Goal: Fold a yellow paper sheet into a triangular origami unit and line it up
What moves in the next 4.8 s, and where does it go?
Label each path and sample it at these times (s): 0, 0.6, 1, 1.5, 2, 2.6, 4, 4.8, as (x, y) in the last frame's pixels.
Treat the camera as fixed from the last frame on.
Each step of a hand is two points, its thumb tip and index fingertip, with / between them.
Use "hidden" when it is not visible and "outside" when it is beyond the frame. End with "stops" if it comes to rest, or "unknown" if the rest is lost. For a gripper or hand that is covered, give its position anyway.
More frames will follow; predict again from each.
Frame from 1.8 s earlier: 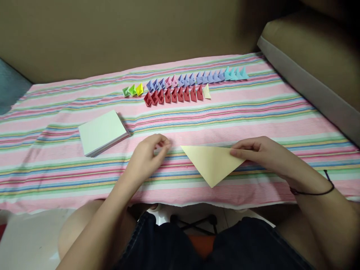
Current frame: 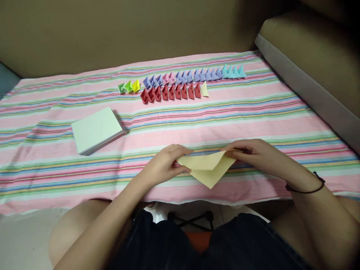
pale yellow paper sheet: (208, 167) (210, 157) (207, 173) (200, 160) (202, 156) (199, 154) (197, 192) (207, 172)
left hand: (191, 170)/(194, 154) (175, 148)/(183, 145) (178, 172)/(190, 167) (184, 175)/(188, 175) (191, 171)/(197, 161) (197, 167)/(202, 163) (200, 169)/(202, 175) (173, 148)/(175, 145)
right hand: (226, 153)/(221, 155) (234, 141)/(217, 141) (230, 162)/(215, 164) (228, 165)/(222, 168) (223, 159)/(216, 151) (209, 164)/(207, 164) (206, 169)/(205, 174) (223, 157)/(222, 162)

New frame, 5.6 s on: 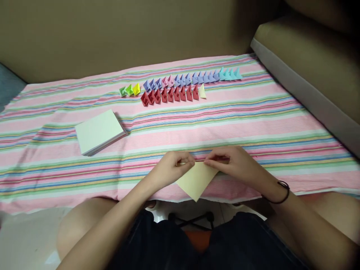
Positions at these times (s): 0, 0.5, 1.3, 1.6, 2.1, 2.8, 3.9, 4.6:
pale yellow paper sheet: (196, 178) (205, 167) (200, 177) (196, 169) (201, 171) (203, 166) (199, 150) (201, 157)
left hand: (195, 163)/(197, 169) (164, 148)/(165, 153) (196, 164)/(198, 169) (183, 158)/(187, 163) (182, 158)/(183, 166) (193, 179)/(194, 150) (184, 150)/(183, 163) (181, 146)/(182, 154)
right hand: (206, 161)/(204, 164) (220, 156)/(220, 161) (203, 164)/(202, 167) (226, 152)/(226, 157) (216, 159)/(216, 162) (218, 153)/(216, 153) (217, 159)/(218, 162) (222, 145)/(221, 129)

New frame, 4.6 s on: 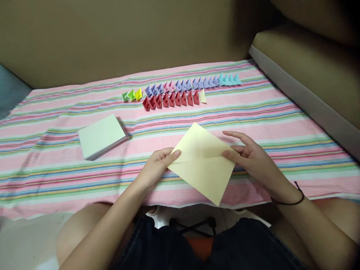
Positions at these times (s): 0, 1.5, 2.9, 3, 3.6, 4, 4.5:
pale yellow paper sheet: (203, 162) (206, 155) (198, 174) (198, 173) (210, 169) (207, 169) (203, 156)
left hand: (183, 151)/(184, 158) (174, 151)/(177, 154) (185, 162)/(190, 166) (185, 162)/(190, 166) (176, 157)/(178, 162) (191, 171)/(195, 151) (185, 156)/(176, 167)
right hand: (223, 150)/(222, 134) (236, 150)/(234, 149) (222, 157)/(220, 161) (231, 150)/(229, 154) (226, 156)/(226, 160) (222, 157)/(221, 161) (222, 162)/(216, 152)

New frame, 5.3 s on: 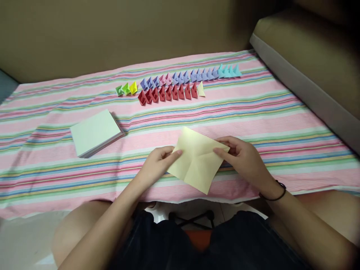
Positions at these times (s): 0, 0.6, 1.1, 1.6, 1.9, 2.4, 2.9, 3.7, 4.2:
pale yellow paper sheet: (197, 158) (199, 157) (203, 162) (196, 182) (193, 184) (208, 171) (199, 177) (200, 174) (208, 162)
left hand: (184, 152)/(182, 161) (184, 155)/(181, 156) (171, 147)/(180, 150) (192, 166)/(190, 172) (193, 168)/(193, 174) (169, 150)/(170, 154) (194, 165)/(197, 170) (192, 166)/(197, 165) (169, 152)/(175, 156)
right hand: (215, 149)/(212, 144) (216, 151)/(215, 138) (223, 148)/(214, 149) (204, 164)/(202, 165) (197, 167)/(196, 171) (213, 157)/(213, 162) (202, 163)/(198, 166) (203, 165)/(200, 167) (220, 149)/(221, 151)

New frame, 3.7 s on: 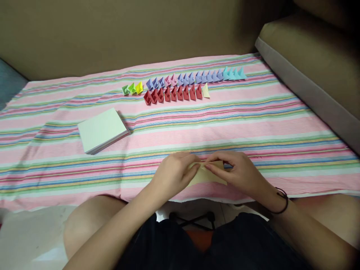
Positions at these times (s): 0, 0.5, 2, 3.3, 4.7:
pale yellow paper sheet: (205, 173) (213, 161) (207, 163) (207, 158) (197, 150)
left hand: (197, 165)/(202, 164) (175, 150)/(180, 155) (173, 149)/(174, 155) (209, 174)/(208, 159) (197, 157)/(194, 162)
right hand: (208, 164)/(205, 166) (226, 149)/(226, 151) (219, 151)/(219, 154) (220, 154)/(219, 139) (217, 160)/(215, 152)

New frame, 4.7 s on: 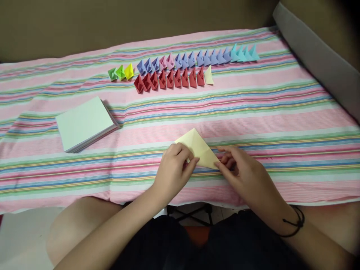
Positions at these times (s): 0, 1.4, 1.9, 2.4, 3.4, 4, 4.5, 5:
pale yellow paper sheet: (196, 149) (197, 149) (199, 149) (198, 149) (204, 164) (194, 158) (196, 156) (192, 155)
left hand: (196, 158)/(192, 163) (210, 181)/(218, 164) (217, 191)/(225, 171) (210, 171)/(217, 163) (182, 159)/(192, 158) (200, 175)/(196, 171) (191, 168)/(200, 159) (190, 168)/(196, 155)

